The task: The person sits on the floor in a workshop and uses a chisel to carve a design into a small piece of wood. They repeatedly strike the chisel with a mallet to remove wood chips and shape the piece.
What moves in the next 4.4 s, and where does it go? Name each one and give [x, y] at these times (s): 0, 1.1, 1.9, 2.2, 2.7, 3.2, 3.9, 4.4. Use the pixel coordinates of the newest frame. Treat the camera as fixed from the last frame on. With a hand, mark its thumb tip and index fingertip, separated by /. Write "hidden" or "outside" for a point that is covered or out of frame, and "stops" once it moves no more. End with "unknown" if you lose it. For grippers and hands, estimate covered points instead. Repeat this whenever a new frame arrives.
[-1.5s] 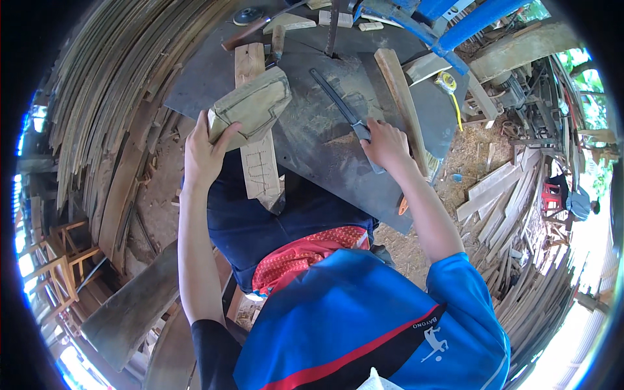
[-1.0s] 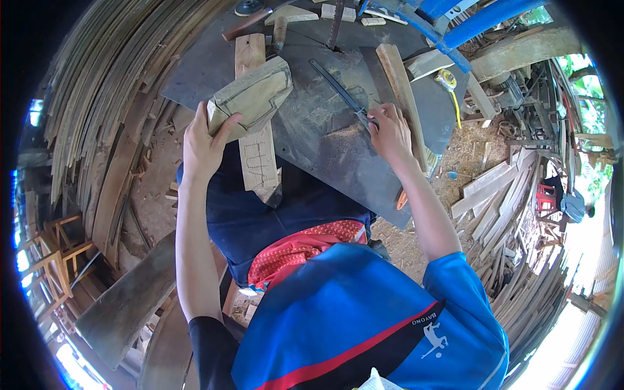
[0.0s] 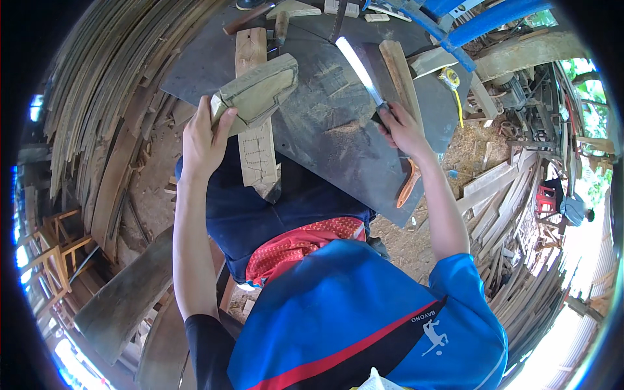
angular wooden block with drawn outline: [255, 93] [269, 89] [273, 84] [280, 82] [293, 85] [291, 83] [332, 82] [327, 85]
narrow hand saw with black handle: [371, 88] [470, 65] [382, 104] [295, 107] [278, 124] [274, 126] [306, 114] [299, 116]
left hand: [234, 107]/[219, 105] [237, 99]/[222, 105] [244, 95]/[229, 102] [255, 89]/[236, 96] [280, 101]/[254, 100] [276, 100]/[252, 92] [325, 84]/[314, 69] [318, 82]/[309, 64]
right hand: [383, 110]/[384, 115] [451, 80]/[450, 69] [387, 136]/[386, 140] [319, 147]/[329, 141] [287, 149]/[293, 140] [287, 149]/[291, 145] [307, 124]/[314, 130] [305, 140]/[306, 140]

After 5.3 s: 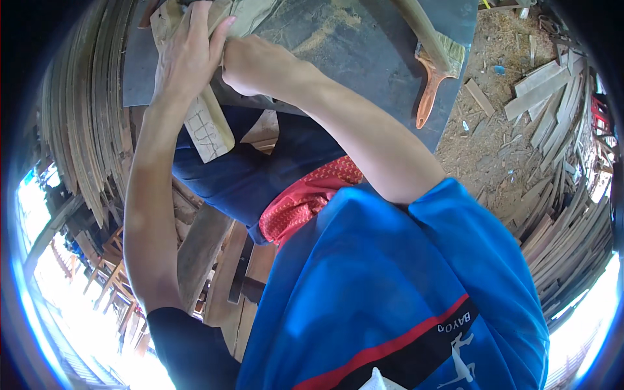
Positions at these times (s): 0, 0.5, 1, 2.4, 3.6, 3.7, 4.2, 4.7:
angular wooden block with drawn outline: [244, 15] [243, 20] [267, 20] [263, 25] [259, 35] [252, 34] [242, 37] [242, 42]
narrow hand saw with black handle: [222, 64] [243, 64] hidden [242, 68] [242, 63] [256, 86] [238, 56] [247, 61]
left hand: [232, 19]/[212, 7] [224, 22]/[204, 9] [244, 28]/[220, 6] [251, 19]/outside [257, 14]/outside [244, 11]/outside [240, 4]/outside [248, 6]/outside
right hand: [233, 70]/[241, 73] [265, 94]/[270, 96] [250, 72]/[261, 74] [253, 94]/[263, 92] [252, 81]/[261, 79] [273, 113]/[284, 113] [251, 87]/[260, 90] [261, 96]/[270, 100]

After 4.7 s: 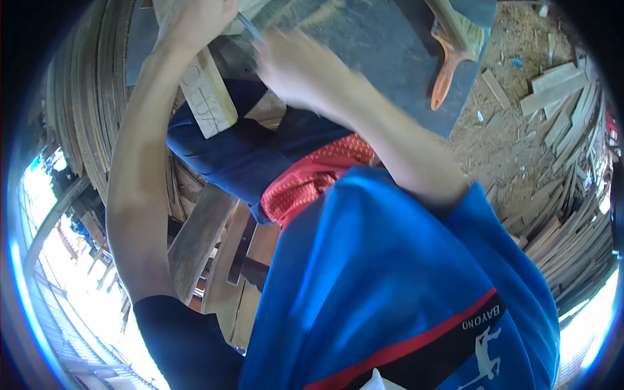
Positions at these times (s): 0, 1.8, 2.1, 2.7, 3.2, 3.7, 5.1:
angular wooden block with drawn outline: [246, 10] outside outside [242, 11] outside outside outside
narrow hand saw with black handle: [252, 30] [256, 30] [256, 25] [251, 39] [228, 10] [245, 21] outside
left hand: outside outside outside outside outside outside [194, 180]/[192, 167]
right hand: [266, 66]/[276, 71] [263, 49]/[285, 60] [278, 51]/[290, 51] [270, 69]/[279, 67] [239, 31]/[256, 30] [267, 50]/[281, 46] [249, 8]/[277, 10]

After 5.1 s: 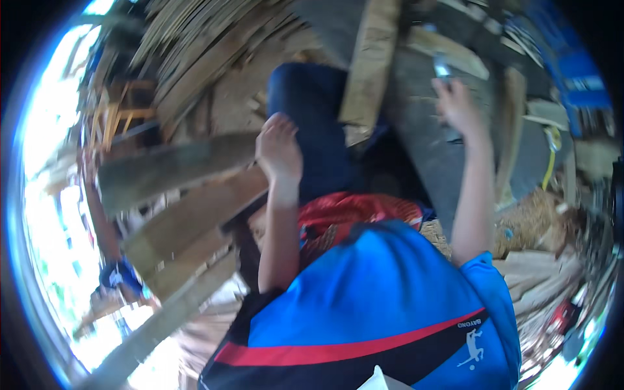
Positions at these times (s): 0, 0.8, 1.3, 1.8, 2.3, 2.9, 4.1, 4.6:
narrow hand saw with black handle: [443, 72] [446, 82] [447, 83] [447, 83] [444, 84] [444, 88] [446, 98] [443, 93]
left hand: [266, 129]/[274, 118] [276, 137]/[259, 119] [289, 149]/[259, 107] [294, 141]/[272, 100] [285, 98]/[278, 80] [281, 85]/[277, 60] [357, 111]/[348, 60] [306, 76]/[295, 57]
right hand: [435, 83]/[439, 98] [437, 88]/[442, 100] [438, 90]/[443, 102] [440, 94]/[443, 104] [437, 96]/[442, 105] [439, 105]/[443, 115] [444, 113]/[449, 117] [443, 112]/[448, 114]

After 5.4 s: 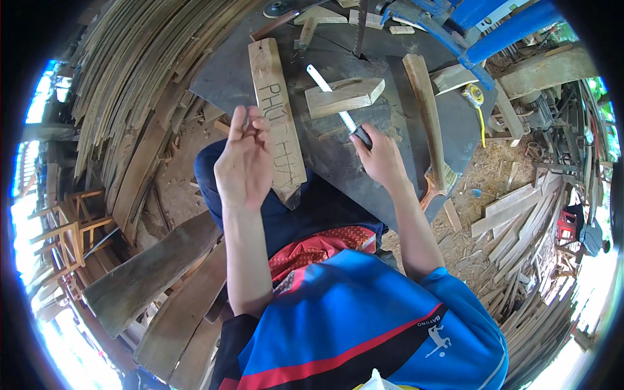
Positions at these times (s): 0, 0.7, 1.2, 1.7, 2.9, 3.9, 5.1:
left hand: [246, 140]/[243, 109] [272, 135]/[263, 111] [286, 147]/[265, 113] [178, 177]/[176, 161] [260, 140]/[256, 115] [262, 154]/[252, 123] [323, 114]/[316, 93]

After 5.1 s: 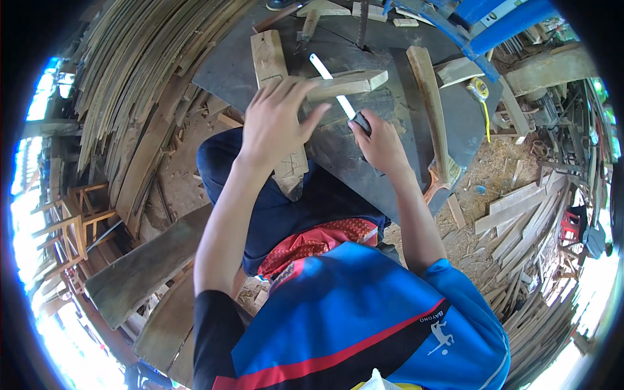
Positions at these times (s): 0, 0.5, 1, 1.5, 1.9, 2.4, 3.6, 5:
angular wooden block with drawn outline: [346, 85] [348, 65] [342, 62] [345, 62] [347, 62] [342, 66] [342, 59] [351, 59]
narrow hand saw with black handle: [347, 107] [332, 87] [326, 89] [325, 92] [327, 89] [326, 105] [336, 102] [339, 105]
left hand: [322, 103]/[315, 82] [337, 60]/[327, 46] [334, 49]/[321, 36] [337, 49]/[327, 34] [340, 51]/[325, 39] [328, 48]/[317, 29] [249, 9]/[299, 12] [359, 57]/[356, 38]
right hand: [353, 124]/[360, 125] [336, 97]/[341, 101] [328, 107]/[334, 117] [325, 113]/[331, 122] [326, 102]/[335, 109] [333, 134]/[340, 137] [341, 123]/[348, 129] [340, 132]/[354, 136]

